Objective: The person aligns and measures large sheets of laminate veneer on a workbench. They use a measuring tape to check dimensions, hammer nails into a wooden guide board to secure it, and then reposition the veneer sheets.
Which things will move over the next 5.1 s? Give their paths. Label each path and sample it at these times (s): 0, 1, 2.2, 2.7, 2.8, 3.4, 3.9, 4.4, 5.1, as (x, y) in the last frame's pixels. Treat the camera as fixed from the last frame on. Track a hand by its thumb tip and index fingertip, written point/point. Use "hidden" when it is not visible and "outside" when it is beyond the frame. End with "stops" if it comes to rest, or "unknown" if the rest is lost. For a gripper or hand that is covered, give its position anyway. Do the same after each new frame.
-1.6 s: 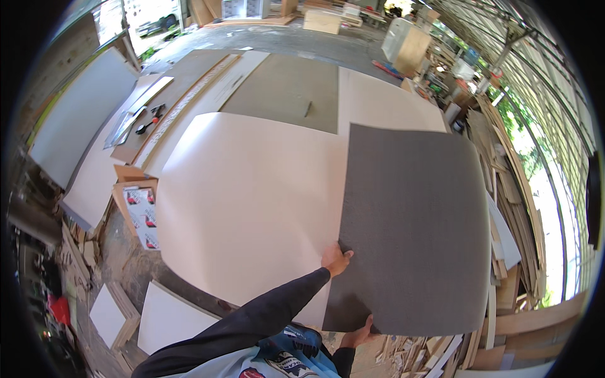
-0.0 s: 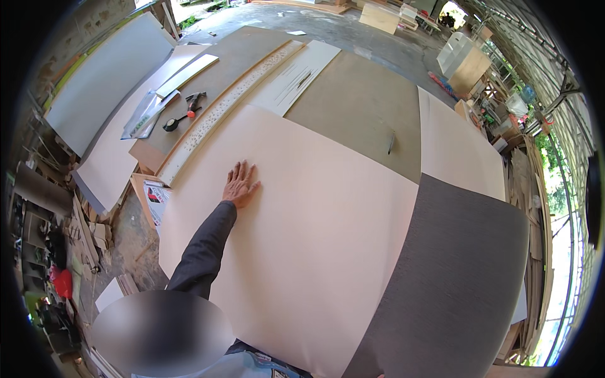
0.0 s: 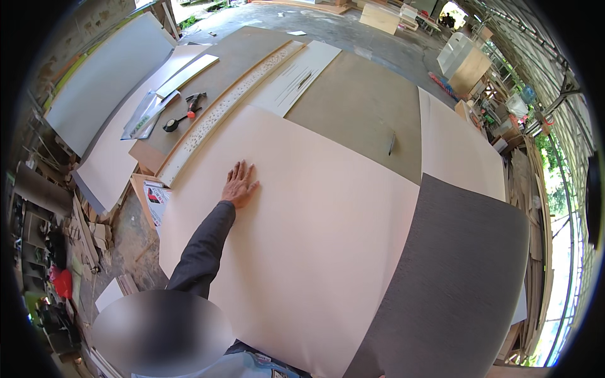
pale pink laminate sheet: (282, 238) hidden hidden hidden hidden hidden (308, 176) (314, 165) (312, 159)
dark grey laminate sheet with pale backing: (454, 282) (459, 281) (458, 271) (457, 263) (454, 262) (455, 256) (459, 241) (463, 228) (459, 224)
right hand: (395, 364)/(393, 361) (389, 367)/(389, 367) (393, 356)/(391, 357) (397, 345)/(394, 346) (396, 343)/(392, 344) (394, 338)/(391, 341) (402, 321)/(401, 326) (410, 305)/(412, 314) (411, 296)/(409, 305)

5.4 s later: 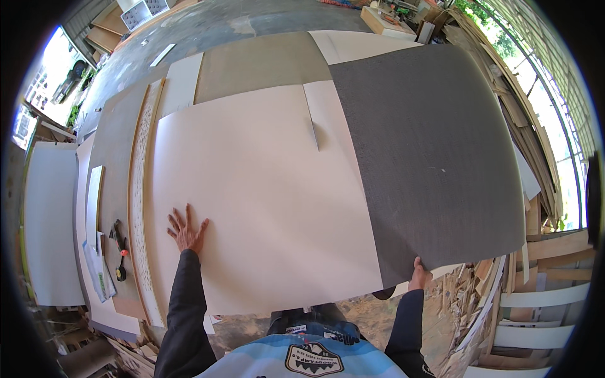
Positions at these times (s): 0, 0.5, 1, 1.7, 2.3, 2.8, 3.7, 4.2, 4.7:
pale pink laminate sheet: (246, 194) hidden hidden hidden hidden hidden hidden hidden (243, 103)
dark grey laminate sheet with pale backing: (433, 156) (427, 131) (424, 117) (420, 113) (415, 97) (408, 87) (401, 77) (393, 74) (397, 74)
right hand: (417, 256)/(422, 266) (414, 228)/(419, 245) (414, 210)/(419, 222) (412, 204)/(418, 216) (405, 178)/(410, 198) (402, 163)/(408, 181) (395, 146)/(402, 164) (392, 135)/(396, 155) (392, 131)/(395, 150)

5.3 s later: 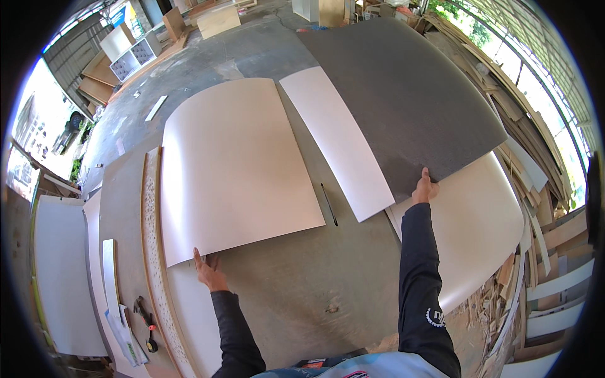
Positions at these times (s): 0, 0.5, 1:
pale pink laminate sheet: (236, 165) (219, 172) (196, 270)
dark grey laminate sheet with pale backing: (405, 102) (435, 113) (487, 154)
left hand: (197, 250)/(202, 249) (171, 237)/(174, 232) (124, 314)/(120, 305)
right hand: (425, 168)/(427, 175) (467, 194)/(467, 199) (499, 245)/(494, 249)

